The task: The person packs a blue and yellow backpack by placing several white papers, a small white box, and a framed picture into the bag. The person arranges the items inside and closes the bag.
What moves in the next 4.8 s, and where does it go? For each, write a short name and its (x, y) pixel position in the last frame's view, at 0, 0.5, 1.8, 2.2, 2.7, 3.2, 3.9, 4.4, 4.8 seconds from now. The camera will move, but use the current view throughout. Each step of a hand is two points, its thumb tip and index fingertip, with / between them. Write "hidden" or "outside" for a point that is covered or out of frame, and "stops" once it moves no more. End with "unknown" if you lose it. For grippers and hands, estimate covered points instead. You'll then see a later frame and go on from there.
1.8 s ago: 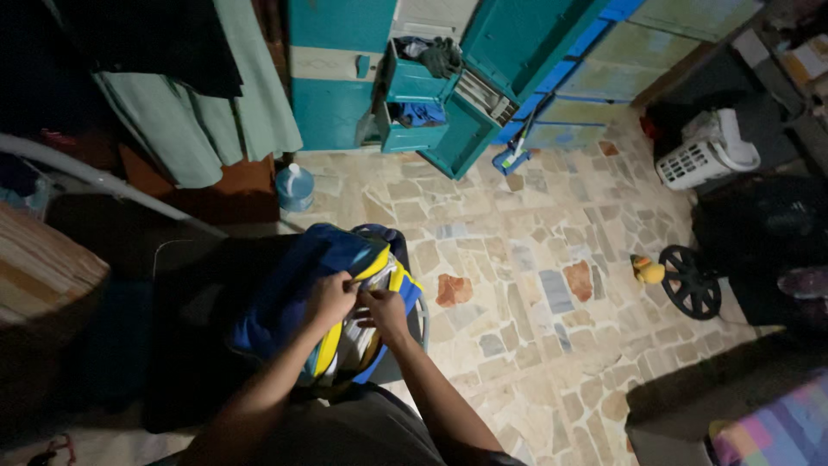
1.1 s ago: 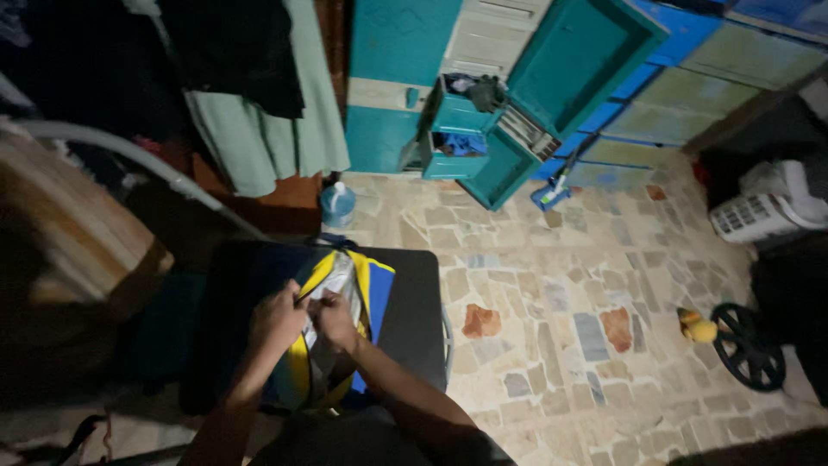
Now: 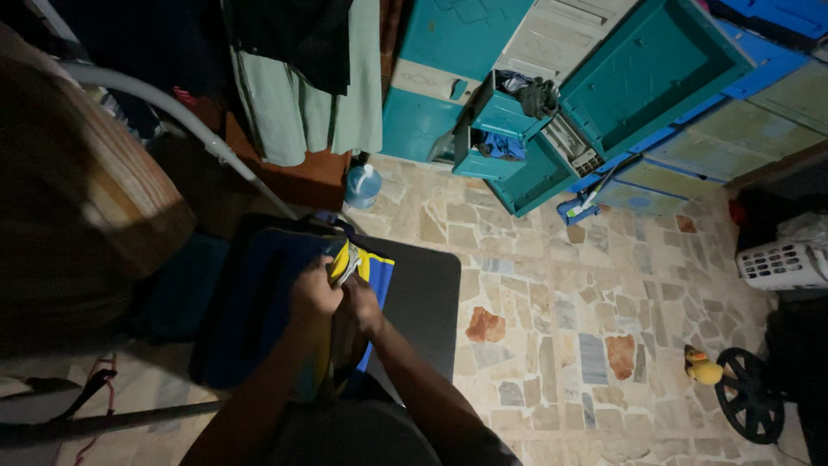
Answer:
blue and yellow backpack: (298, 311) (291, 311) (298, 319) (299, 322) (303, 316) (302, 316) (292, 317) (297, 317) (278, 312)
white papers with handwriting: hidden hidden (375, 295) (377, 292) (383, 286) (382, 285) (376, 307) (462, 306) (411, 330)
left hand: (335, 280)/(332, 259) (333, 278)/(328, 259) (347, 303)/(345, 275) (341, 324)/(331, 293) (371, 314)/(370, 298) (376, 303)/(375, 267) (349, 279)/(349, 260) (335, 273)/(337, 259) (298, 273)/(305, 246)
right hand: (342, 284)/(337, 279) (339, 278)/(340, 279) (351, 324)/(340, 327) (357, 311)/(344, 313) (378, 298)/(363, 294) (346, 313)/(341, 305) (365, 315)/(365, 315) (483, 322)/(476, 316) (445, 317)/(443, 314)

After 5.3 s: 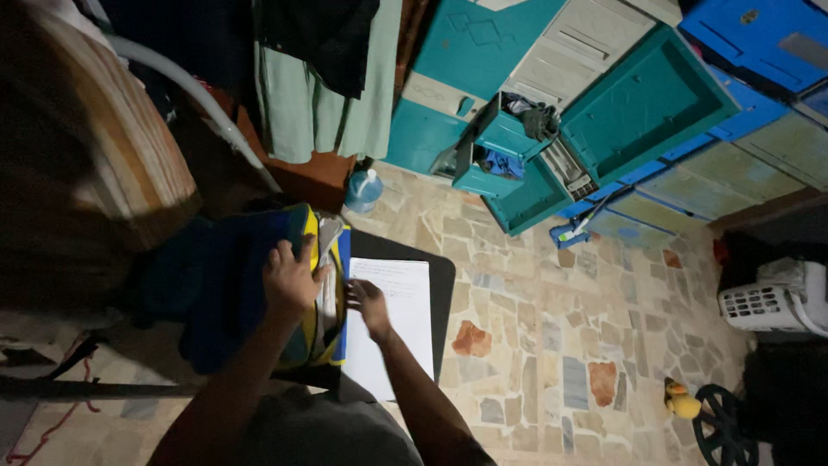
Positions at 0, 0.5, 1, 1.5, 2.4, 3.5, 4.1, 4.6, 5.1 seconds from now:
blank white paper sheets: hidden (334, 243) (331, 244) (339, 257) (372, 294) (393, 338) stops
thick stack of white papers: hidden hidden hidden hidden hidden hidden hidden (324, 257) (313, 288)
left hand: (330, 269)/(310, 234) (325, 268)/(314, 241) (321, 273)/(309, 244) (317, 268)/(307, 242) (328, 280)/(321, 254) (326, 310)/(326, 271) (315, 295)/(315, 267) (297, 277)/(291, 283) (277, 281)/(276, 285)
right hand: (356, 287)/(348, 281) (335, 256)/(324, 264) (316, 275)/(318, 281) (341, 275)/(337, 279) (376, 308)/(375, 305) (395, 314)/(393, 304) (318, 285)/(302, 282) (315, 270)/(298, 273) (318, 244)/(316, 243)

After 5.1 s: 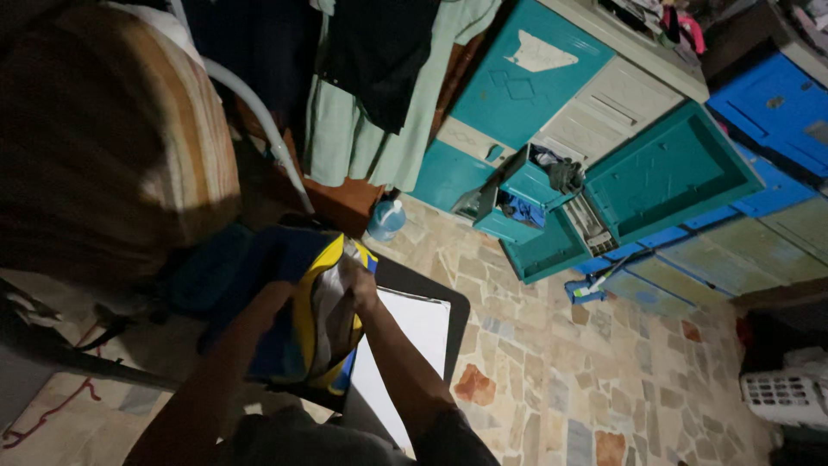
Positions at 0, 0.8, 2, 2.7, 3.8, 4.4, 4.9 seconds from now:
thick stack of white papers: (336, 300) (354, 287) (420, 311) (410, 359) stops
left hand: (303, 289)/(300, 293) (321, 277)/(316, 282) (328, 284)/(318, 290) (328, 287)/(314, 287) (318, 285)/(306, 286) (339, 274)/(335, 259) (333, 245)/(328, 237)
right hand: (347, 259)/(345, 258) (377, 271)/(375, 277) (452, 319)/(449, 325) (421, 344)/(454, 333) (315, 298)/(318, 297) (329, 305)/(329, 302) (327, 301)/(330, 300)

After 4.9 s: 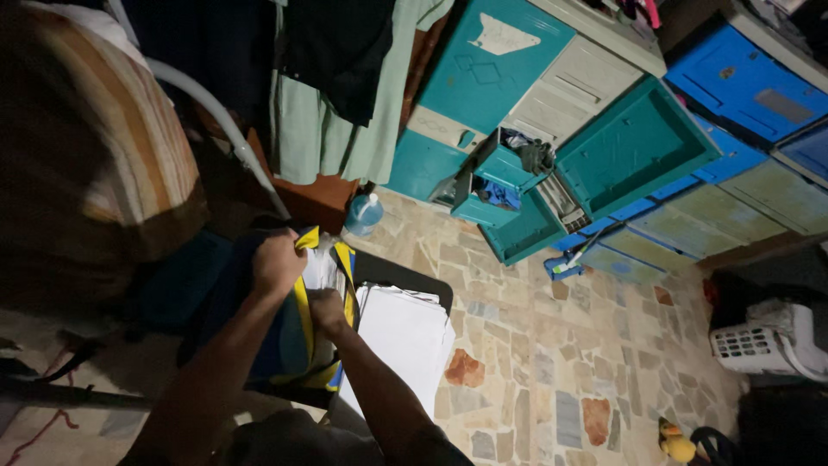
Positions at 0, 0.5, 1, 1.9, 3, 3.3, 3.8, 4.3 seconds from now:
bundle of creased white papers: (321, 277) (311, 278) (321, 265) (316, 309) (395, 347) (401, 356) (379, 367) (379, 367)
left hand: (303, 246)/(296, 238) (291, 232)/(282, 210) (286, 274)/(278, 251) (279, 308)/(258, 274) (292, 316)/(269, 279) (280, 308)/(265, 269) (278, 307)/(260, 273) (266, 286)/(258, 256)
right hand: (302, 303)/(305, 302) (290, 316)/(286, 317) (296, 293)/(299, 301) (316, 268)/(324, 265) (435, 354)/(425, 352) (447, 353)/(459, 343) (298, 321)/(297, 303) (278, 339)/(294, 316)

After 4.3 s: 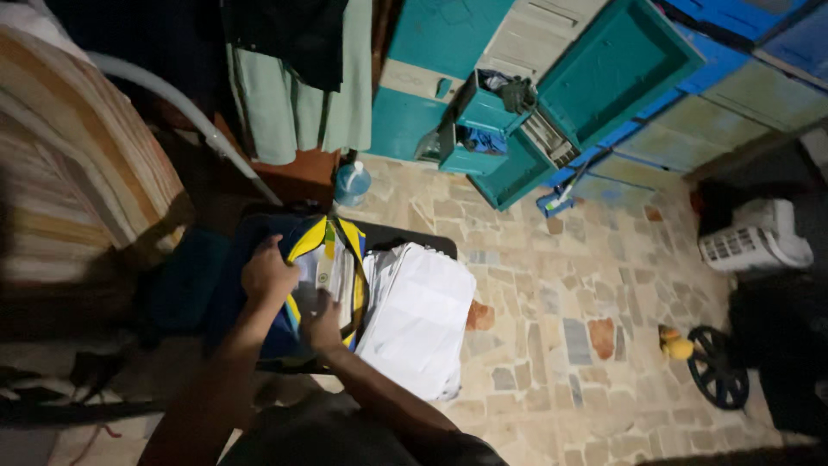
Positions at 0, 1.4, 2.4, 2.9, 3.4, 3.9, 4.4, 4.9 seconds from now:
blue and yellow backpack: (287, 290) (270, 289) (278, 288) (277, 291) (266, 287) (254, 287) (253, 285) (243, 287)
cream pouch with gold lettering: hidden (304, 284) (345, 281) (416, 301) (408, 319) stops
crumpled white papers: hidden hidden hidden hidden hidden (288, 265) (271, 258) (261, 263)
left hand: (290, 262)/(277, 235) (281, 259)/(266, 248) (288, 267)/(277, 255) (287, 271)/(275, 258) (271, 267)/(262, 244) (253, 262)/(248, 235) (232, 248)/(240, 232) (226, 256)/(235, 237)
right hand: (309, 312)/(321, 289) (316, 289)/(326, 293) (407, 277)/(391, 267) (447, 317)/(448, 318) (336, 305)/(348, 286) (251, 292)/(260, 283) (250, 293)/(279, 282) (240, 284)/(235, 285)

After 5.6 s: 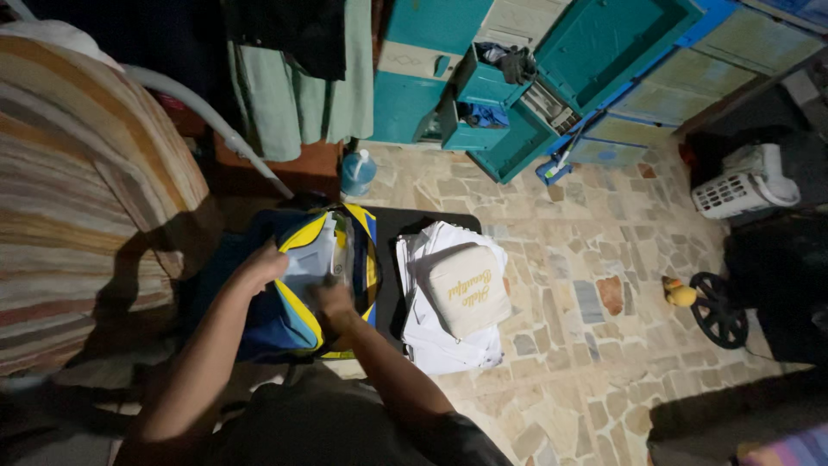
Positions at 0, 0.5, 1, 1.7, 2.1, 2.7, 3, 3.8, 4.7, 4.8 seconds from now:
crumpled white papers: (312, 259) (374, 262) (444, 253) (418, 253) (393, 282) stops
left hand: (282, 256)/(282, 234) (301, 262)/(290, 238) (285, 256)/(284, 240) (240, 270)/(239, 269) (236, 274)/(235, 271) (271, 270)/(280, 264) (291, 270)/(300, 252) (303, 262)/(304, 254) (311, 267)/(301, 249) (312, 270)/(302, 255)
right hand: (311, 284)/(316, 287) (390, 281)/(390, 275) (458, 270)/(457, 267) (434, 264)/(436, 264) (400, 286)/(429, 277) (303, 294)/(316, 273) (312, 276)/(338, 261) (307, 275)/(327, 265) (325, 269)/(349, 253) (323, 269)/(346, 264)

